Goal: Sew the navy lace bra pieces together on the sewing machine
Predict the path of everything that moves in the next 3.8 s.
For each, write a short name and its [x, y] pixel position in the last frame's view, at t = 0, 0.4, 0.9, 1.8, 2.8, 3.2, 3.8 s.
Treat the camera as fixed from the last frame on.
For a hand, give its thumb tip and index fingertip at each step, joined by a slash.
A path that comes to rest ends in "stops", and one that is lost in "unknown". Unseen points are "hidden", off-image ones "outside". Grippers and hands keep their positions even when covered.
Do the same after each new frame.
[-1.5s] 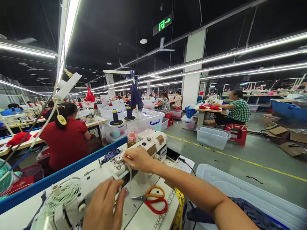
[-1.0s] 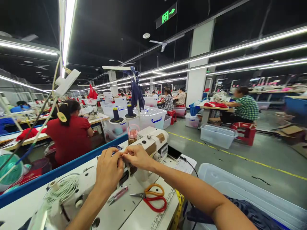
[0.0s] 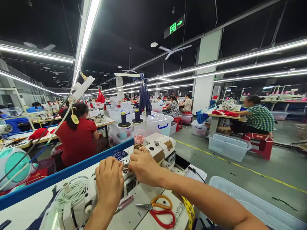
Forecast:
right hand: [131, 167]/[132, 171] [124, 156]/[125, 158] [126, 155]/[127, 156] [134, 163]/[134, 164] [127, 166]/[127, 169] [123, 157]/[124, 158] [124, 159]/[124, 161]

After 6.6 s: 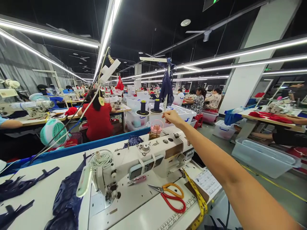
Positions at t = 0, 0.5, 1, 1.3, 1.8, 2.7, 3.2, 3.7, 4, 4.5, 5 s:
navy lace bra piece: [69, 198] [69, 198] outside outside outside outside outside outside outside outside outside
right hand: [161, 114]/[162, 113] [143, 204]/[140, 203] [85, 229]/outside outside/[72, 221] [83, 223]/[84, 229] [87, 227]/outside [97, 222]/outside outside outside outside [105, 225]/outside

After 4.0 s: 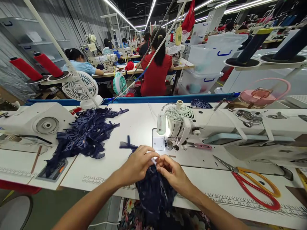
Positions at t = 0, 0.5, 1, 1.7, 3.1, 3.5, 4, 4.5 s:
navy lace bra piece: [153, 185] [155, 184] [158, 188] [160, 186] [160, 186] [162, 172] [161, 170] [161, 169]
pink thread snips: [201, 146] [201, 146] [201, 146] [199, 144] [199, 155] stops
left hand: [152, 162]/[159, 161] [157, 165]/[155, 168] [164, 176]/[163, 175] [158, 162]/[159, 170] [161, 163]/[161, 166] [163, 144]/[162, 142] [163, 155]/[167, 151] [164, 151]/[166, 153]
right hand: [158, 166]/[156, 164] [170, 176]/[162, 181] [175, 166]/[178, 177] [201, 148]/[197, 148] [165, 168]/[170, 176] [168, 156]/[166, 158] [173, 159]/[166, 155] [173, 158]/[168, 150]

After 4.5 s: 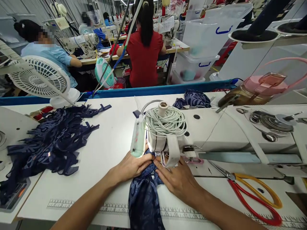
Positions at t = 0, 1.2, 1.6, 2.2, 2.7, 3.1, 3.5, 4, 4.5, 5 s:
navy lace bra piece: [145, 184] [145, 196] [146, 191] [143, 180] [142, 175] [143, 181] [135, 178] [129, 180] [135, 167] [134, 161]
left hand: [149, 160]/[152, 162] [155, 171]/[150, 164] [139, 169]/[147, 166] [147, 167]/[154, 166] [150, 164]/[156, 161] [150, 162]/[154, 164] [148, 164]/[153, 163] [149, 160]/[153, 158] [146, 161]/[150, 160] [146, 168]/[152, 164]
right hand: [159, 169]/[154, 159] [166, 184]/[159, 175] [168, 177]/[156, 173] [163, 182]/[157, 181] [173, 177]/[157, 175] [172, 177]/[156, 170] [172, 180]/[154, 172] [172, 176]/[153, 165] [170, 172]/[155, 162] [157, 157]/[154, 156]

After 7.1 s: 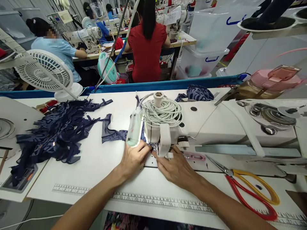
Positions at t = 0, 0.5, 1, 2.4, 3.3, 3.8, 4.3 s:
navy lace bra piece: [126, 135] [125, 135] [129, 133] [128, 135] [126, 132] [126, 131] [119, 151]
left hand: [145, 150]/[150, 150] [147, 146]/[149, 149] [148, 147]/[149, 150] [141, 152]/[149, 154] [139, 148]/[147, 150] [143, 147]/[147, 146] [112, 154]/[112, 159]
right hand: [160, 158]/[153, 153] [161, 158]/[151, 153] [161, 159]/[151, 154] [163, 156]/[153, 151] [175, 151]/[169, 157] [167, 151]/[167, 157] [154, 164]/[148, 163]

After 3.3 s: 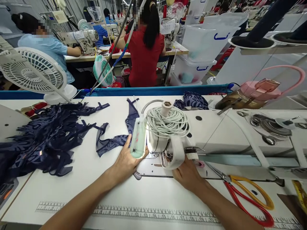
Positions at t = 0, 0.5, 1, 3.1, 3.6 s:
navy lace bra piece: [123, 138] [123, 138] [116, 159] [123, 171] [123, 171]
left hand: [138, 156]/[147, 158] [142, 155]/[146, 154] [111, 165]/[110, 170] unknown
right hand: [176, 159]/[170, 165] [168, 159]/[168, 165] [156, 174]/[149, 173] [170, 195]/[158, 189] [170, 196]/[162, 191]

